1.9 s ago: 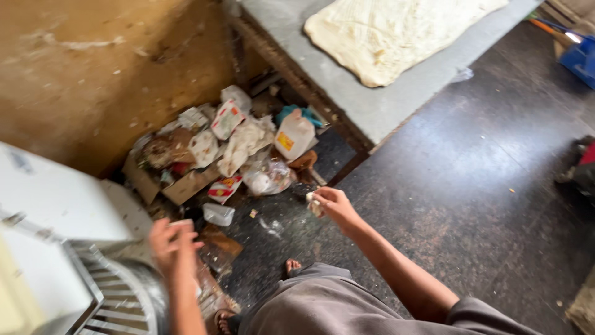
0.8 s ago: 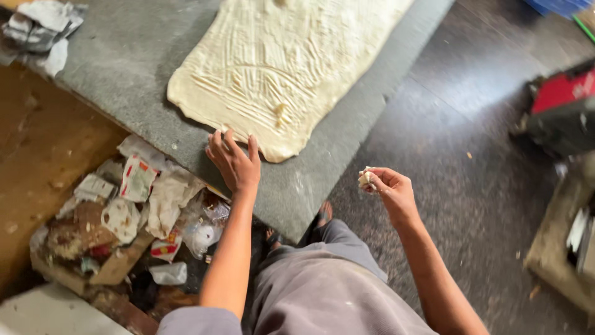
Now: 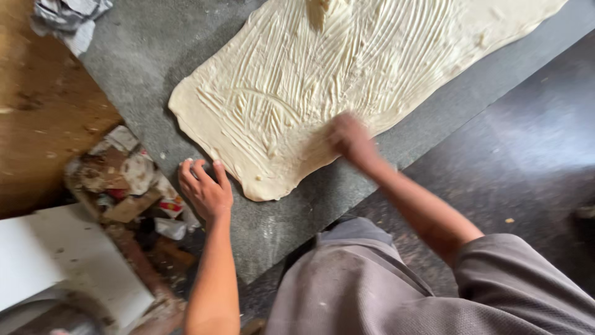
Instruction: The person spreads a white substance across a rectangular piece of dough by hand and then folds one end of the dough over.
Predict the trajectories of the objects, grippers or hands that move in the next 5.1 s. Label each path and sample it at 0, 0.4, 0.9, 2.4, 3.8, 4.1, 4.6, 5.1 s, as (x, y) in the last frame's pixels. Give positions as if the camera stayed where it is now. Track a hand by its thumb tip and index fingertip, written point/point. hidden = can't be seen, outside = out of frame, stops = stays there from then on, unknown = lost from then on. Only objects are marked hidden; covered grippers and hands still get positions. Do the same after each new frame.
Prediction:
left hand: (217, 161)/(202, 160) (219, 158)/(202, 157) (211, 154)/(188, 160) (193, 172)/(176, 171) (189, 163)/(174, 164) (188, 164)/(174, 164) (190, 168)/(176, 167) (195, 169)/(182, 159)
right hand: (335, 141)/(331, 138) (301, 181)/(301, 185) (346, 29)/(346, 28) (219, 147)/(220, 145) (166, 75)/(176, 80) (281, 212)/(274, 210) (191, 124)/(187, 113) (199, 132)/(207, 138)

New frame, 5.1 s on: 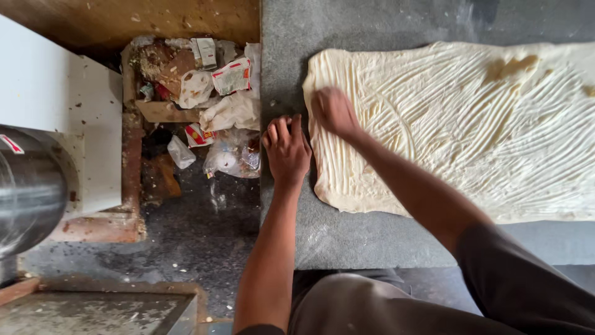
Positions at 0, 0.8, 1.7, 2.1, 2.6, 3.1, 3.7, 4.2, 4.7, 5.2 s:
left hand: (300, 128)/(296, 114) (301, 125)/(299, 113) (303, 134)/(300, 123) (302, 133)/(299, 124) (309, 135)/(306, 127) (297, 125)/(292, 116) (301, 122)/(295, 112) stops
right hand: (314, 95)/(317, 104) (351, 68)/(351, 75) (396, 210)/(390, 200) (492, 191)/(491, 180) (494, 91)/(498, 92) (409, 51)/(406, 45) (348, 128)/(351, 130) (342, 165)/(343, 161) (319, 41)/(325, 37) (357, 213)/(353, 205)

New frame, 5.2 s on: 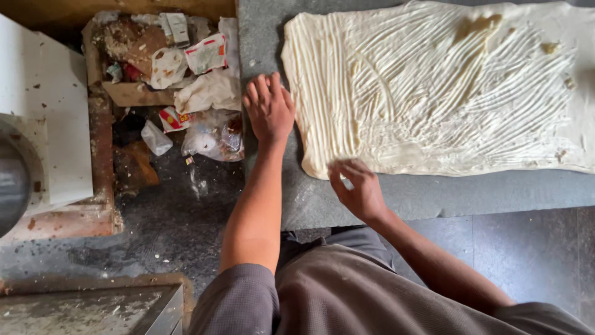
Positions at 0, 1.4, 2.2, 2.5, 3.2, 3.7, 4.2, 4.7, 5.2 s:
soft pale yellow lump of fat: (483, 24) (483, 24) (483, 24) (483, 24) (483, 24) (483, 24) (483, 24) (483, 24) (475, 33)
left hand: (280, 88)/(273, 75) (292, 91)/(286, 87) (281, 100)/(278, 96) (286, 110)/(282, 104) (274, 105)/(269, 101) (280, 93)/(272, 93) (284, 92)/(276, 91) (282, 89)/(275, 90) (296, 89)/(286, 84)
right hand: (332, 174)/(328, 167) (402, 105)/(403, 102) (411, 125)/(411, 113) (543, 15)/(556, 3) (505, 28)/(496, 37) (504, 32)/(501, 38) (412, 78)/(415, 66) (348, 115)/(347, 109) (442, 34)/(445, 29)

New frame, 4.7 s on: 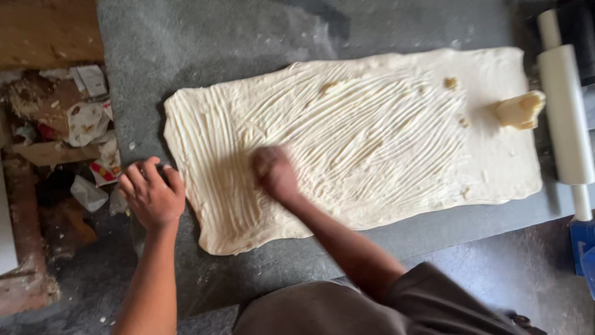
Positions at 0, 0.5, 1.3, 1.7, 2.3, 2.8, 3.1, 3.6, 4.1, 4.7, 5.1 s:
soft pale yellow lump of fat: (332, 87) (341, 90) (357, 95) (341, 176) (535, 157) (530, 130) (530, 130) (517, 84) (495, 100) hidden hidden
left hand: (162, 164)/(155, 165) (176, 164)/(164, 160) (174, 159)/(164, 157) (176, 145)/(164, 141) (322, 193)/(314, 182) (383, 204)/(374, 195) (392, 201)/(380, 191) (407, 197)/(389, 191) (407, 197)/(389, 191) (391, 193)/(374, 189) (389, 193)/(374, 187)
right hand: (260, 167)/(258, 161) (346, 76)/(348, 70) (344, 109)/(353, 103) (343, 184)/(346, 173) (532, 165)/(532, 161) (473, 205)/(475, 203) (510, 154)/(511, 153) (488, 98)/(495, 92) (484, 180)/(485, 176) (473, 101)/(478, 92) (478, 81)/(485, 78)

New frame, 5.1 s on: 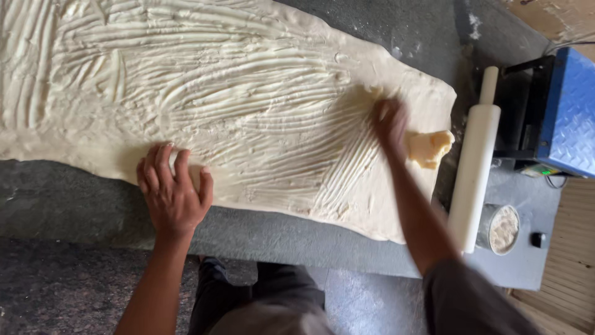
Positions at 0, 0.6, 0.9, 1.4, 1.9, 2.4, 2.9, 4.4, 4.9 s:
left hand: (201, 166)/(183, 150) (202, 171)/(184, 154) (205, 174)/(186, 159) (208, 162)/(191, 148) (207, 153)/(190, 136) (210, 153)/(191, 134) (207, 153)/(189, 135) (209, 157)/(190, 140) (214, 153)/(196, 136)
right hand: (371, 109)/(377, 107) (328, 154)/(332, 149) (347, 77)/(354, 71) (390, 199)/(383, 200) (405, 210)/(393, 211) (362, 192)/(360, 188) (294, 188)/(298, 173) (335, 172)/(333, 170) (352, 119)/(351, 123)

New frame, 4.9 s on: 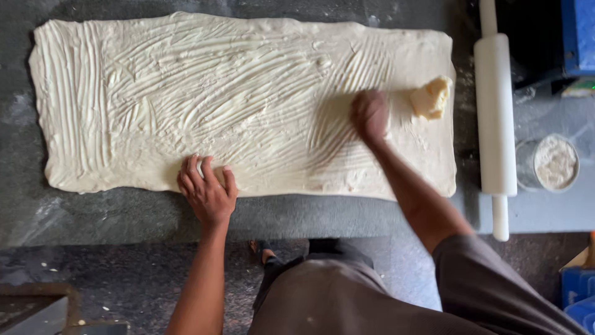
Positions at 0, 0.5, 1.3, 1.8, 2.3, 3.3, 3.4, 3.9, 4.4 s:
left hand: (224, 167)/(208, 158) (221, 167)/(205, 159) (219, 163)/(204, 154) (221, 166)/(205, 156) (216, 169)/(198, 160) (140, 188)/(103, 177) (141, 190)/(105, 180) (136, 196)/(100, 184) (133, 191)/(93, 182)
right hand: (356, 102)/(358, 107) (320, 122)/(321, 114) (308, 146)/(308, 142) (313, 74)/(314, 73) (296, 39)/(301, 44) (250, 65)/(252, 62) (247, 37)/(250, 45) (222, 154)/(219, 155) (228, 130)/(227, 125)

